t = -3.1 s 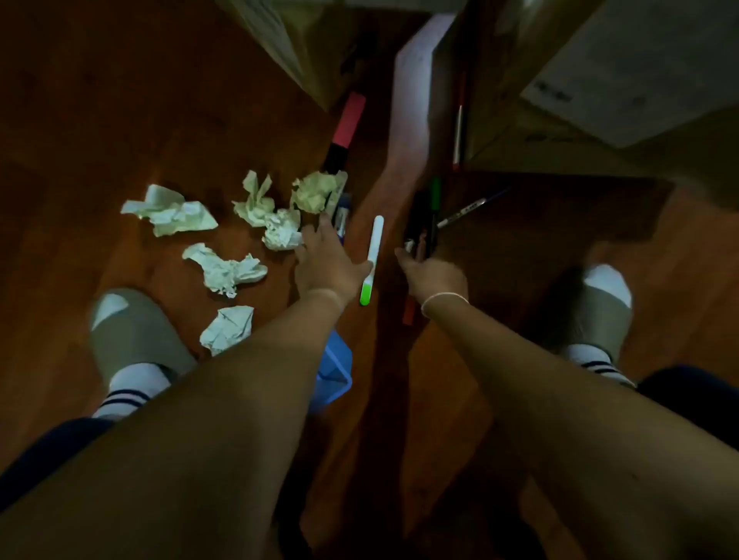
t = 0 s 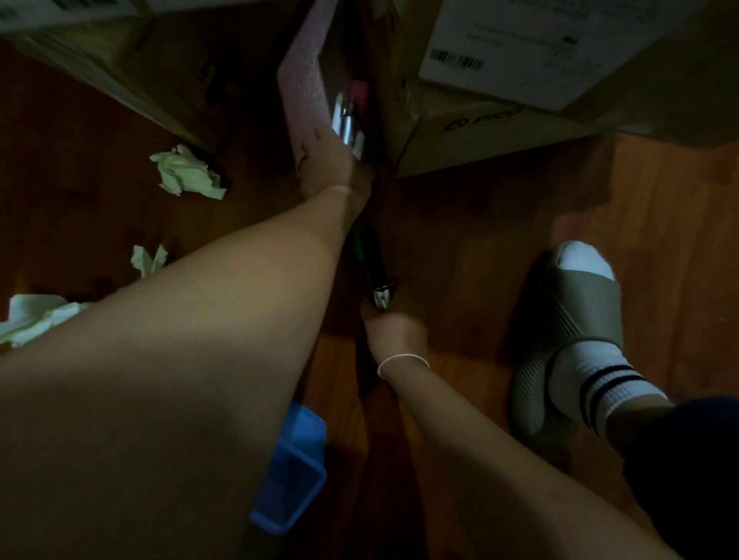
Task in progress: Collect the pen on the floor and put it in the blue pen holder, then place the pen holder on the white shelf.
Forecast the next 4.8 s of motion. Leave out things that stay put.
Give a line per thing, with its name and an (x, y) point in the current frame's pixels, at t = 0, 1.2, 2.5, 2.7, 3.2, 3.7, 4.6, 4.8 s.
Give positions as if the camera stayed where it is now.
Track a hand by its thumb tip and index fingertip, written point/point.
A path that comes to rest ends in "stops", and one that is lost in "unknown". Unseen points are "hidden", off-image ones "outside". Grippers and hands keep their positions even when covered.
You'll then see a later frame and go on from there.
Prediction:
bunch of pens with pink and green highlighters: (349, 125) outside (262, 504) (263, 500) (198, 506) hidden hidden hidden
bunch of dark and red pens: (373, 271) (292, 535) (282, 527) (289, 511) (230, 522) hidden hidden hidden
blue pen holder: (289, 468) (289, 468) (289, 468) (289, 468) (216, 471) hidden hidden hidden
left hand: (364, 147)/(327, 130) outside (238, 537)/(237, 514) (199, 464)/(215, 465) (113, 445)/(154, 497) unknown
right hand: (365, 297)/(385, 285) outside (273, 534)/outside (321, 508)/(322, 464) (268, 511)/(237, 460) unknown

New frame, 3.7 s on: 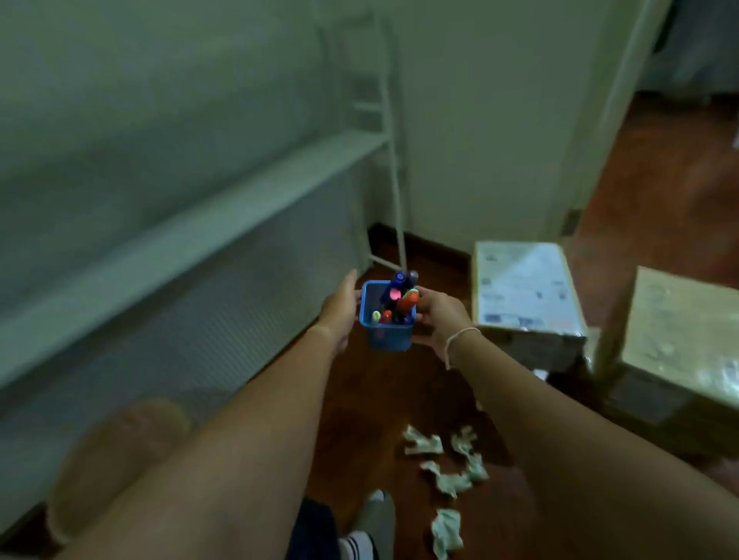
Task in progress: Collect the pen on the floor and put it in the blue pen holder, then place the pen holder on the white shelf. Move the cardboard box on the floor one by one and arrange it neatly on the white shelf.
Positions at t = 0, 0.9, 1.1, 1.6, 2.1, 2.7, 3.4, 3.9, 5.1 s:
bunch of pens with pink and green highlighters: (391, 300) outside outside outside outside stops
bunch of dark and red pens: (403, 305) outside outside outside outside stops
blue pen holder: (388, 316) outside outside outside outside outside stops
cardboard box with clear tape and handwriting: (676, 352) (676, 352) (676, 352) (676, 352) (676, 352) (676, 352) (676, 352) (676, 352) (695, 343)
left hand: (357, 273)/(382, 292) outside outside outside outside outside (636, 177)/(603, 193) outside (665, 315)/(648, 313)
right hand: (412, 305)/(404, 288) outside outside outside outside (96, 201)/(136, 192) outside outside outside

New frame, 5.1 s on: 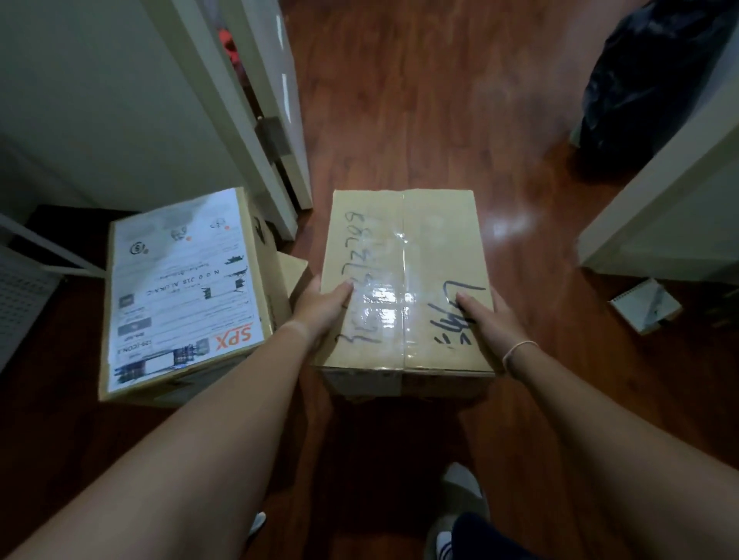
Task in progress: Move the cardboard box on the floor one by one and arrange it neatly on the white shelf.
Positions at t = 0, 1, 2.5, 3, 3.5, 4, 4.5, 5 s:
cardboard box with large SPX shipping label: (187, 294) (187, 294) (187, 294) (187, 294) (187, 294) (187, 294) (188, 297) (208, 295)

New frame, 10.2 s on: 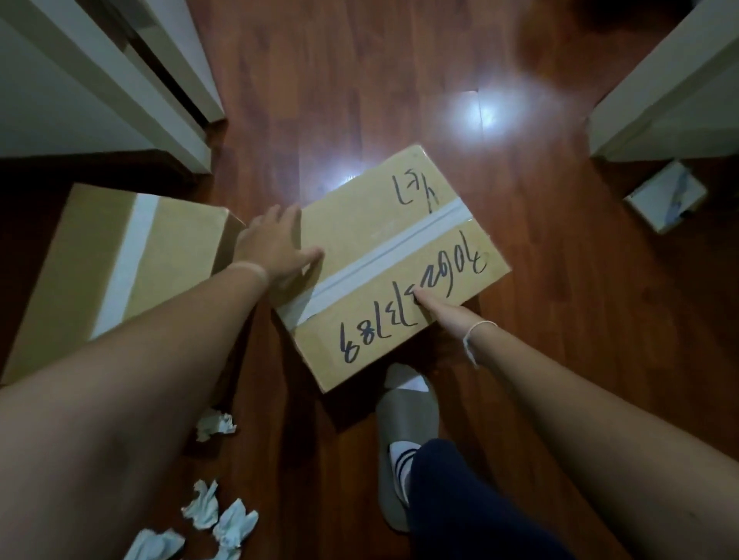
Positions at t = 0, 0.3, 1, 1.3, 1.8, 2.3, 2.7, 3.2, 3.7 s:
cardboard box with white tape and handwritten numbers: (381, 266) (368, 238) hidden hidden hidden hidden hidden hidden hidden
left hand: (324, 247)/(296, 203) (329, 207)/(292, 185) unknown
right hand: (412, 288)/(417, 301) (398, 246)/(411, 263) unknown

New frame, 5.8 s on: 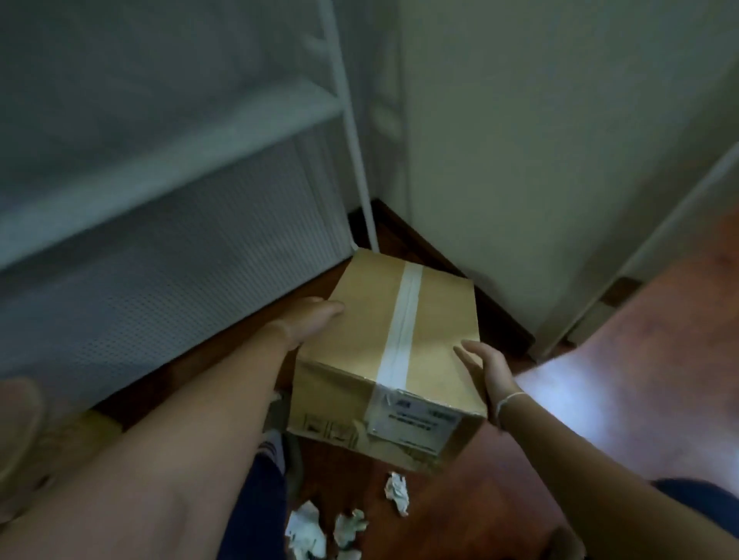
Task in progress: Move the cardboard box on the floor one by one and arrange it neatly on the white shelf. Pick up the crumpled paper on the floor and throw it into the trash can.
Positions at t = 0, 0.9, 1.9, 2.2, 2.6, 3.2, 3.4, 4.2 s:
cardboard box with white tape and small label: (390, 352) hidden outside outside outside hidden hidden hidden
crumpled paper ball: (397, 492) (397, 492) (397, 492) (397, 492) (397, 492) (397, 492) (397, 492) (416, 486)

